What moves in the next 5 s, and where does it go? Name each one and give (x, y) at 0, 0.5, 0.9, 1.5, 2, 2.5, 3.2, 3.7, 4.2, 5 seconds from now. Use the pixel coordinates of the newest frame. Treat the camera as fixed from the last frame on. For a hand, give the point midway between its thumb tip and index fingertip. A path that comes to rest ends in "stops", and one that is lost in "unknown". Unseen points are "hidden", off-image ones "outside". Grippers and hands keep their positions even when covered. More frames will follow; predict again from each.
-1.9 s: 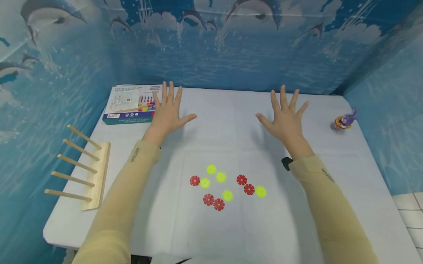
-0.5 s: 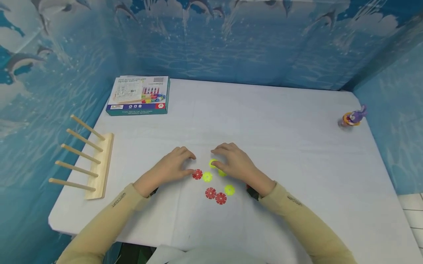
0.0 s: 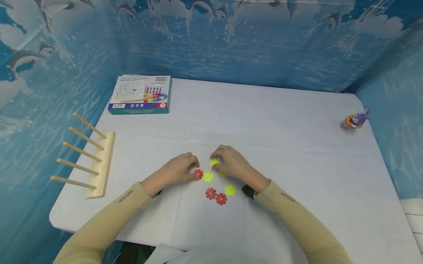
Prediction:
red plastic snowflake disc: (198, 174) (198, 174) (198, 175) (200, 164) (205, 144) (205, 142) (205, 141) (205, 142) (206, 142) (207, 139)
yellow plastic snowflake disc: (215, 163) (215, 163) (215, 164) (214, 164) (215, 161) (217, 151) (215, 141) stops
left hand: (204, 174) (204, 174) (203, 174) (204, 162) (210, 142) (209, 140) (210, 139) (210, 140) (210, 140) (221, 141)
right hand: (218, 163) (219, 163) (220, 164) (221, 164) (222, 160) (225, 149) (223, 139) stops

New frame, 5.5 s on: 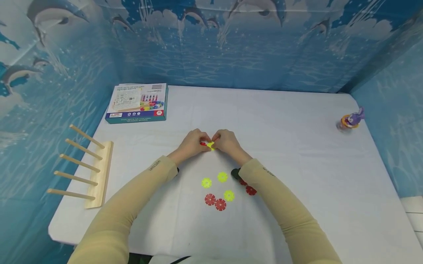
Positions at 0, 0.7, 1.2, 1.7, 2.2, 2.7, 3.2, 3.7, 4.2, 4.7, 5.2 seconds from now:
red plastic snowflake disc: (243, 182) (243, 182) (243, 182) (240, 181) (241, 182) (227, 154) (220, 147) stops
right hand: (219, 144) (228, 148) (245, 170) (248, 180) (249, 181) (236, 152) (228, 144) stops

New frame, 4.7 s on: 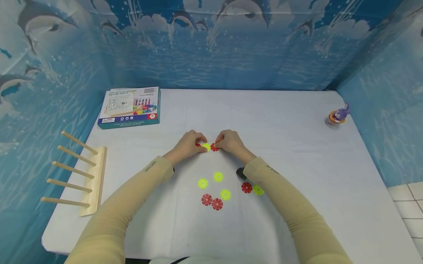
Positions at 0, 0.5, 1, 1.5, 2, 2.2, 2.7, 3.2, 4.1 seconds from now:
yellow plastic snowflake disc: (218, 177) (218, 177) (218, 177) (218, 177) (218, 177) (218, 177) (218, 175) (219, 177) (224, 162)
right hand: (222, 145) (222, 145) (222, 145) (223, 145) (226, 157) (225, 165) (223, 175) (224, 178) (231, 161)

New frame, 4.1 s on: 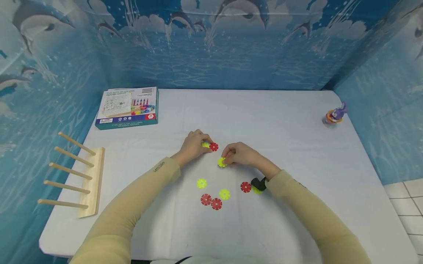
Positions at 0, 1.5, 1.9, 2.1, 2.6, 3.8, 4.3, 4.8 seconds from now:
yellow plastic snowflake disc: (222, 162) (222, 146) stops
left hand: (219, 148) (219, 148) (219, 147) (219, 147) (220, 148) (229, 147) stops
right hand: (229, 161) (230, 144) (231, 145) (231, 145) (231, 145) (231, 145) (231, 145) (237, 148)

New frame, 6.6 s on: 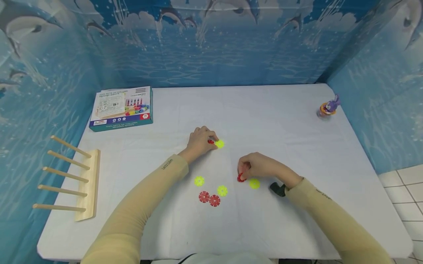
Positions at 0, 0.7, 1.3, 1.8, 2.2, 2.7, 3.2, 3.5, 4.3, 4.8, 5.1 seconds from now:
red plastic snowflake disc: (241, 177) (230, 142) (228, 144) stops
left hand: (224, 145) (225, 145) (224, 146) (224, 146) (224, 146) (224, 146) (231, 145) stops
right hand: (248, 176) (239, 140) (236, 142) (235, 143) (236, 143) (236, 143) (236, 144) (235, 144) (241, 147) (257, 180) (257, 185)

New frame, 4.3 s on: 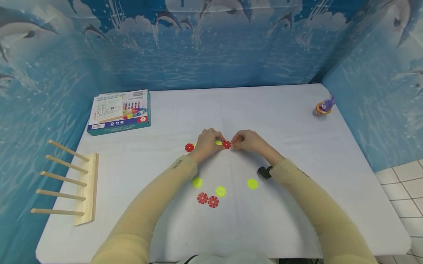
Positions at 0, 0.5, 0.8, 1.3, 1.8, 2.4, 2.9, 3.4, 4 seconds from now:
yellow plastic snowflake disc: (252, 184) (252, 184) (252, 183) (251, 184) (244, 165) (236, 143) stops
right hand: (239, 146) (256, 178) (256, 183) (257, 185) (249, 163) (242, 140) stops

